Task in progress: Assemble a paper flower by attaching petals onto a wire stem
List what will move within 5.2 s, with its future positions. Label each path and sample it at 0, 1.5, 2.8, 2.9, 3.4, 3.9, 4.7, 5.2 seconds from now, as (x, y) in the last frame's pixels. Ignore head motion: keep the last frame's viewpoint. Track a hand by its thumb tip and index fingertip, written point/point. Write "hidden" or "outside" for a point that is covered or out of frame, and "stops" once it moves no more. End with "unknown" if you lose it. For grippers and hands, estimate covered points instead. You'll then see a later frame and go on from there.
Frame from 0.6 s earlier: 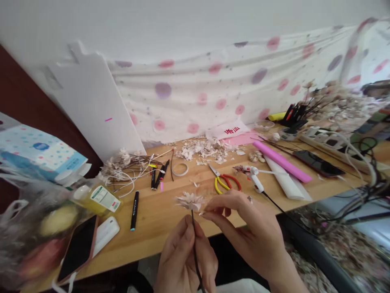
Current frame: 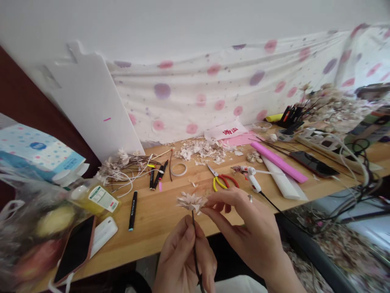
paper flower on wire stem: (192, 203) (194, 199) (188, 187) (189, 187) (189, 188) (188, 187) (191, 189) (171, 190)
left hand: (193, 225)/(204, 238) (193, 214)/(202, 226) (189, 198)/(195, 199) (190, 199)/(197, 199) (190, 200)/(197, 202) (188, 198)/(194, 200) (191, 201)/(199, 203) (176, 190)/(177, 199)
right hand: (206, 204)/(208, 203) (210, 201)/(212, 189) (204, 184)/(200, 180) (204, 184)/(199, 183) (204, 184)/(201, 185) (209, 185)/(209, 178) (202, 186)/(207, 186) (215, 182)/(208, 185)

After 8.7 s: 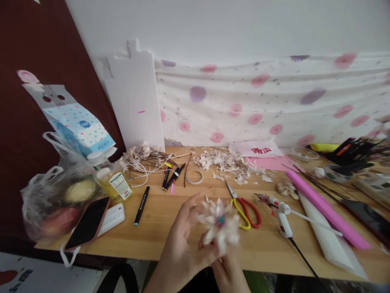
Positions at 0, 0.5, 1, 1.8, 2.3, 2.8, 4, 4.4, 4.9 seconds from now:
paper flower on wire stem: (219, 223) (233, 190) (239, 192) (235, 187) (242, 194) (226, 185) (216, 191) (212, 193) (205, 191)
left hand: (223, 249)/(202, 200) (212, 232)/(213, 238) (201, 220)/(205, 229) (210, 222)/(218, 232) (204, 218)/(204, 232) (199, 212)/(201, 209) (202, 196)/(208, 194) (200, 199)/(208, 194) (196, 204)/(203, 194)
right hand: (204, 245)/(202, 251) (212, 229)/(212, 241) (209, 221)/(214, 238) (215, 224)/(223, 241) (208, 224)/(220, 241) (212, 226)/(221, 244) unknown

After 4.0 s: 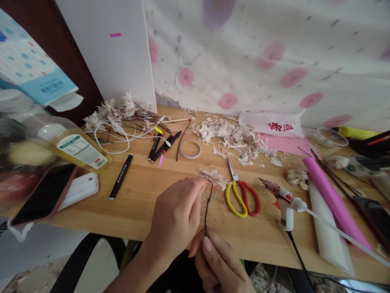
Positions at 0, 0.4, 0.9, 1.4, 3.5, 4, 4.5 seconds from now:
paper flower on wire stem: (218, 179) (213, 181) (203, 175) (207, 175) hidden (207, 177) (154, 170)
left hand: (198, 187)/(208, 185) (194, 190)/(207, 186) (186, 195)/(200, 183) (191, 202)/(198, 197) (204, 180)/(210, 178) (197, 197)/(204, 207) (153, 189)/(160, 193)

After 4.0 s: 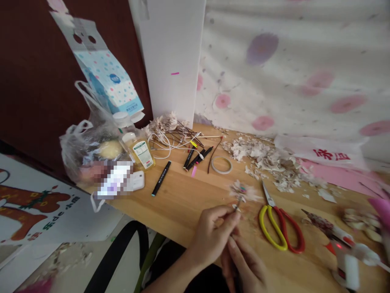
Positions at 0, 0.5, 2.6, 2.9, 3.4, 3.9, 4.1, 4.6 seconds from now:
paper flower on wire stem: (242, 194) (190, 178) hidden (213, 187) stops
red and yellow scissors: (277, 220) (277, 220) (264, 247) (269, 258) (278, 264) (284, 270) stops
small pink paper strip: (194, 171) (194, 171) (253, 187) (273, 200) (287, 211) (302, 214) (302, 215) (307, 219)
left hand: (236, 209)/(241, 221) (192, 193)/(194, 199) (260, 189)/(250, 196) (279, 203)/(268, 211) (290, 214)/(284, 222) (304, 218)/(304, 228) (307, 220)/(303, 228) (311, 218)/(300, 223)
right hand: (226, 243)/(216, 245) (247, 208)/(242, 209) (253, 239)/(252, 225) (244, 259)/(250, 243) (254, 292)/(258, 243) (267, 286)/(268, 262) (260, 283)/(273, 271) (260, 285)/(273, 273)

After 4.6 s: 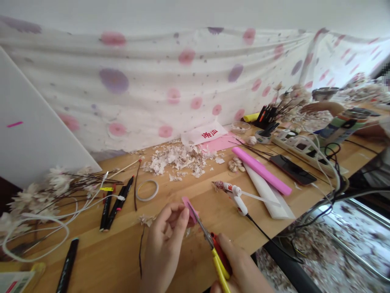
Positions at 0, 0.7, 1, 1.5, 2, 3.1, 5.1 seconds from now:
red and yellow scissors: (214, 250) (216, 248) (215, 246) (218, 245) (221, 244) (224, 226) (209, 210)
small pink paper strip: (190, 208) (191, 210) (193, 210) (195, 210) (199, 209) (125, 217) (118, 226)
left hand: (189, 207)/(190, 213) (190, 210)/(191, 215) (192, 212)/(195, 218) (194, 211)/(198, 219) (198, 211)/(201, 221) (124, 218)/(123, 219) unknown
right hand: (204, 286)/(209, 260) (204, 280)/(211, 252) (199, 282)/(213, 252) (212, 280)/(221, 258) (205, 281)/(220, 253) (219, 231)/(229, 239) (236, 210)/(249, 209)

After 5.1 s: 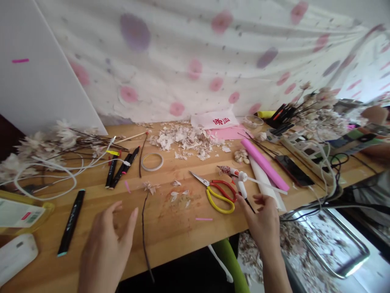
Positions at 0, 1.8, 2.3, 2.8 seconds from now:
paper flower on wire stem: (149, 189) hidden hidden (177, 189)
hot glue gun: (237, 177) (216, 235) hidden hidden
right hand: (239, 194)/(249, 196) (202, 251)/(212, 240) unknown

